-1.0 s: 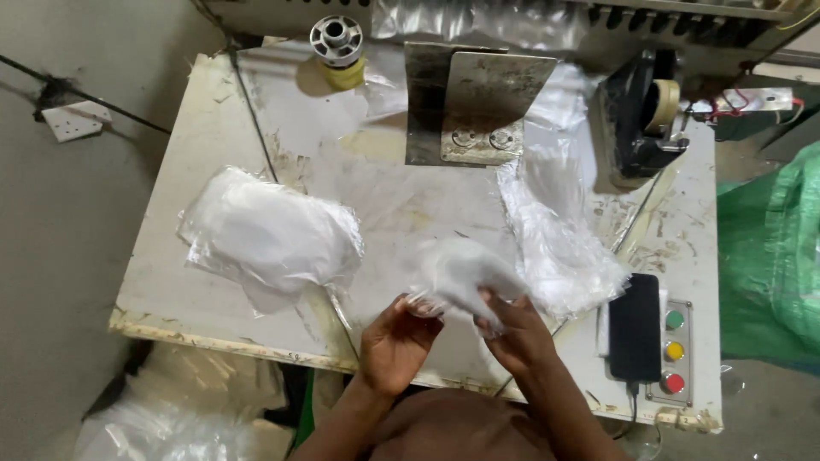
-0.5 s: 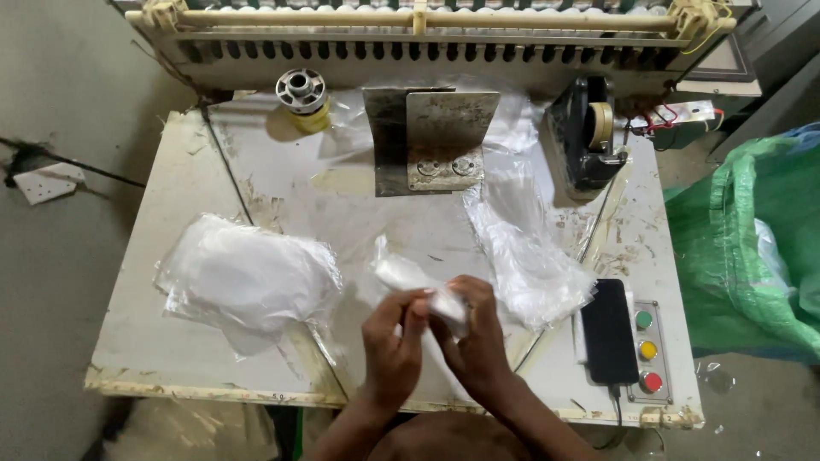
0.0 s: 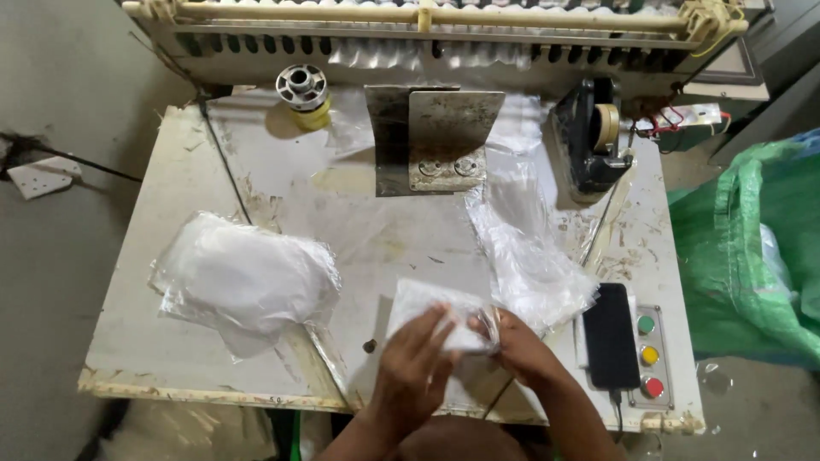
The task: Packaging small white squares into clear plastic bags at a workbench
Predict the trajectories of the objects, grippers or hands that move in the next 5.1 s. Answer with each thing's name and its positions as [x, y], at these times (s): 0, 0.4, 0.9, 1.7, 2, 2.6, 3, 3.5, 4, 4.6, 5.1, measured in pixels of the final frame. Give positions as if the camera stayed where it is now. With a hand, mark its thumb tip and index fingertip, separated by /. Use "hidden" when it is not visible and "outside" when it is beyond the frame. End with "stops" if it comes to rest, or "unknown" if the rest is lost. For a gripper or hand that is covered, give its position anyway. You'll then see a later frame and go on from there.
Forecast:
folded white plastic bag bundle: [442, 319] [450, 321] [439, 338] [441, 366] [455, 387] [418, 304] [437, 325] [466, 320] [480, 350] stops
white plastic bag bundle: [529, 252] [529, 252] [529, 252] [529, 252] [529, 252] [529, 252] [529, 252] [529, 252] [529, 252] [524, 253] [460, 439]
left hand: [459, 349]/[451, 315] [447, 337]/[424, 290] [437, 333]/[429, 289] [443, 357]/[441, 348] [452, 369]/[452, 339] [422, 342]/[442, 319] [438, 353]/[453, 334] [482, 351]/[489, 338] [484, 343]/[473, 301] [494, 251]/[473, 247] [418, 424]/[429, 429]
right hand: [465, 314]/[466, 320] [492, 299]/[486, 281] [431, 353]/[437, 300] [455, 346]/[450, 347] [467, 366]/[464, 358] [636, 134]/[640, 140] [620, 131]/[610, 144] [504, 328]/[510, 322] [517, 310]/[549, 273] [523, 255]/[527, 247] [482, 449]/[455, 436]

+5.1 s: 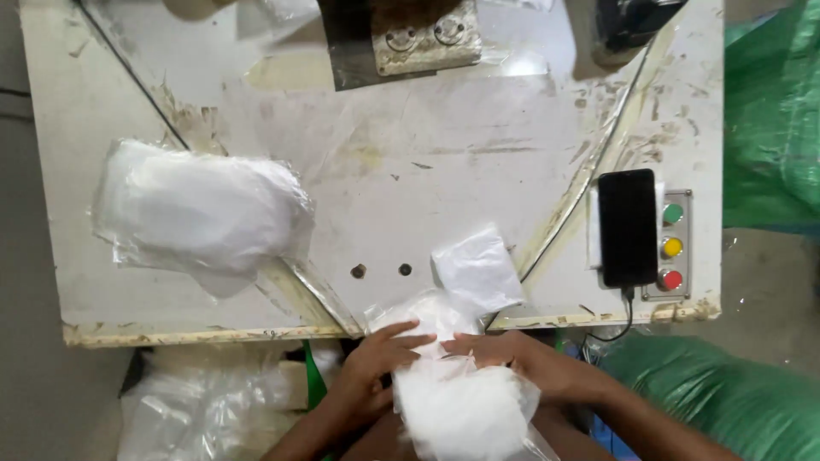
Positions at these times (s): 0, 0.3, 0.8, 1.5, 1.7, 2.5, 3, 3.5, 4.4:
white plastic bag bundle: [455, 378] [433, 322] [406, 327] [407, 282] [399, 309] [423, 234] [359, 255] [411, 251] [424, 241]
single clear plastic bag: hidden hidden hidden hidden [178, 210] [367, 258] [387, 251] [426, 244] [428, 240]
left hand: [408, 365]/[422, 363] [401, 354]/[418, 345] [401, 318]/[395, 305] [305, 278]/[261, 230] [279, 242]/[251, 230] [339, 281]/[352, 245] [397, 251]/[398, 243] [421, 265]/[404, 224] [420, 246]/[410, 202]
right hand: [478, 387]/[450, 369] [473, 341]/[451, 286] [443, 325]/[421, 306] [428, 286]/[425, 268] [430, 302]/[421, 294] [443, 249]/[443, 220] [402, 261]/[404, 260] [450, 233]/[441, 226] [423, 266]/[431, 206]

